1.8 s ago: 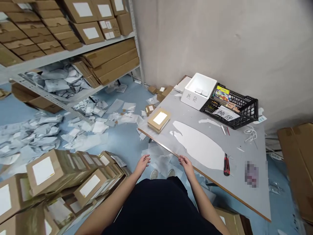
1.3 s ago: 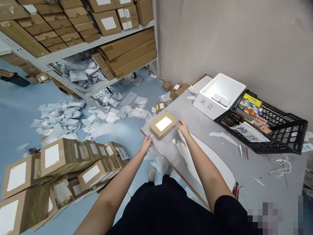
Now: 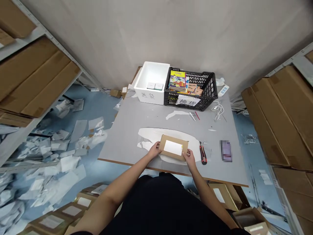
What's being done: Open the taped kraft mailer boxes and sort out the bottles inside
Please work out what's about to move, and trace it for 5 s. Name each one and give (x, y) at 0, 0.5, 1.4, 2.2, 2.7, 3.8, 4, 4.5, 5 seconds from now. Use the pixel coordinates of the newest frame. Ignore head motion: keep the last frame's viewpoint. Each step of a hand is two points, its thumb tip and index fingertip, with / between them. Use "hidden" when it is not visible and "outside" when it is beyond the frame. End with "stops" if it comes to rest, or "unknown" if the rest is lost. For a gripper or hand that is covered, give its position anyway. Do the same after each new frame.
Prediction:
small taped kraft box with white labels: (174, 148) (172, 144) (172, 153) (179, 148) (179, 145) (181, 150) (182, 150) (176, 146) (184, 150)
left hand: (163, 151)/(162, 143) (158, 138)/(159, 139) (158, 146)/(159, 145) (170, 148)/(167, 142) (168, 148)/(166, 141) (170, 147)/(169, 146) (172, 150)/(170, 146) (165, 145)/(163, 142) (171, 150)/(170, 147)
right hand: (183, 152)/(186, 149) (189, 144)/(188, 142) (187, 152)/(188, 148) (192, 150)/(192, 144) (190, 150)/(191, 143) (193, 157)/(193, 150) (194, 155)/(194, 148) (180, 151)/(177, 144) (197, 152)/(195, 147)

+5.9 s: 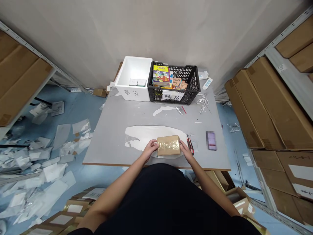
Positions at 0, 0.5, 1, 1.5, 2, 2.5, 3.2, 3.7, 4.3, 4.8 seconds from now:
red and black utility knife: (190, 145) (190, 145) (190, 145) (191, 143) (191, 144) (174, 146) (165, 148) (165, 148) (167, 148) (176, 147)
left hand: (158, 145)/(158, 142) (153, 145)/(152, 141) (159, 151)/(158, 146) (158, 149)/(155, 146) (158, 151)/(154, 146) (162, 160)/(166, 152) stops
right hand: (181, 145)/(178, 141) (167, 149)/(164, 143) unknown

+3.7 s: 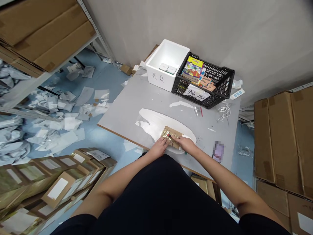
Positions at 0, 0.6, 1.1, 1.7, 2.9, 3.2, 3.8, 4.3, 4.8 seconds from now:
red and black utility knife: (173, 139) (176, 140) (185, 142) (198, 150) (204, 158) (200, 156) (200, 156) (200, 158) (200, 155)
left hand: (165, 149)/(171, 142) (165, 148)/(171, 142) (164, 148)/(171, 142) (165, 148)/(171, 142) (169, 146)/(176, 139) (170, 145)/(180, 135) (171, 146)/(180, 135) stops
right hand: (178, 142)/(173, 138) (182, 143)/(175, 138) (190, 147)/(180, 141) (208, 156)/(194, 148) (201, 164)/(202, 155) (195, 161)/(197, 153) stops

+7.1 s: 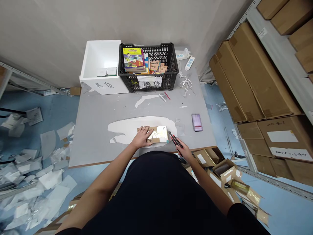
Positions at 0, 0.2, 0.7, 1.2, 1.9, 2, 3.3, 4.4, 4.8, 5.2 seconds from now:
red and black utility knife: (175, 140) (175, 141) (175, 142) (179, 146) (160, 122) (161, 122) (171, 133) (171, 139) (172, 140) (173, 141)
left hand: (152, 144)/(154, 130) (152, 144)/(153, 130) (152, 144)/(154, 130) (153, 142)/(153, 128) (147, 139)/(144, 132) (146, 136)/(140, 128) (151, 144)/(155, 128) (154, 144)/(157, 130) stops
right hand: (176, 146)/(177, 138) (175, 145)/(175, 137) (176, 147)/(176, 139) (179, 151)/(179, 143) (161, 126)/(160, 123) (161, 125)/(161, 123) (172, 137)/(173, 131) (172, 145)/(172, 136) stops

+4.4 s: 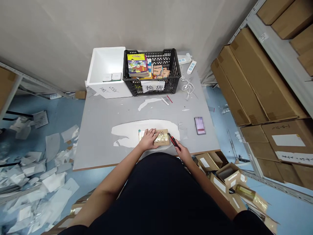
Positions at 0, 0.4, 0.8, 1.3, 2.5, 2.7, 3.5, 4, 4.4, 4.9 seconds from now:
small taped kraft box with white labels: (155, 137) (154, 137) (154, 137) (154, 138) (154, 135) (154, 136) (154, 136) (154, 130) (155, 132) (155, 139)
red and black utility knife: (175, 142) (176, 143) (176, 145) (176, 148) (187, 142) (185, 139) (179, 131) (179, 134) stops
left hand: (158, 147)/(160, 133) (158, 147)/(160, 133) (158, 147)/(160, 133) (158, 147)/(160, 132) (157, 145)/(157, 130) (155, 145)/(154, 130) (139, 138)/(137, 135) (136, 131)/(140, 132) (142, 127)/(145, 128) (144, 141)/(142, 139)
right hand: (175, 148)/(175, 139) (177, 149)/(176, 140) (177, 150)/(176, 141) (177, 153)/(177, 144) (187, 147)/(188, 141) (184, 143)/(186, 138) (176, 133)/(176, 130) (171, 127)/(168, 126) (168, 126)/(167, 125) (168, 139)/(170, 134)

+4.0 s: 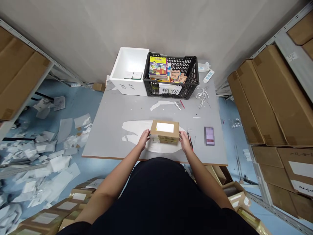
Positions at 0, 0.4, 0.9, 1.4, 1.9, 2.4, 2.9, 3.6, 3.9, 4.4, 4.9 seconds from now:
small taped kraft box with white labels: (164, 132) (165, 135) (164, 141) (164, 145) stops
red and black utility knife: (190, 140) (190, 140) (190, 140) (190, 141) (186, 139) (159, 146) (159, 146) (160, 146) (163, 146) (179, 149) (187, 151)
left hand: (147, 130)/(151, 132) (154, 127)/(155, 128) (153, 142)/(151, 139) (153, 148)/(149, 142) stops
right hand: (182, 132)/(179, 131) (179, 131)/(177, 129) (177, 144)/(179, 140) (189, 146)/(192, 143) (185, 145)/(187, 140) (166, 149)/(159, 144) (166, 149)/(158, 144) (169, 148)/(160, 144) (172, 148)/(164, 144) (191, 150)/(178, 147) (201, 153)/(185, 149)

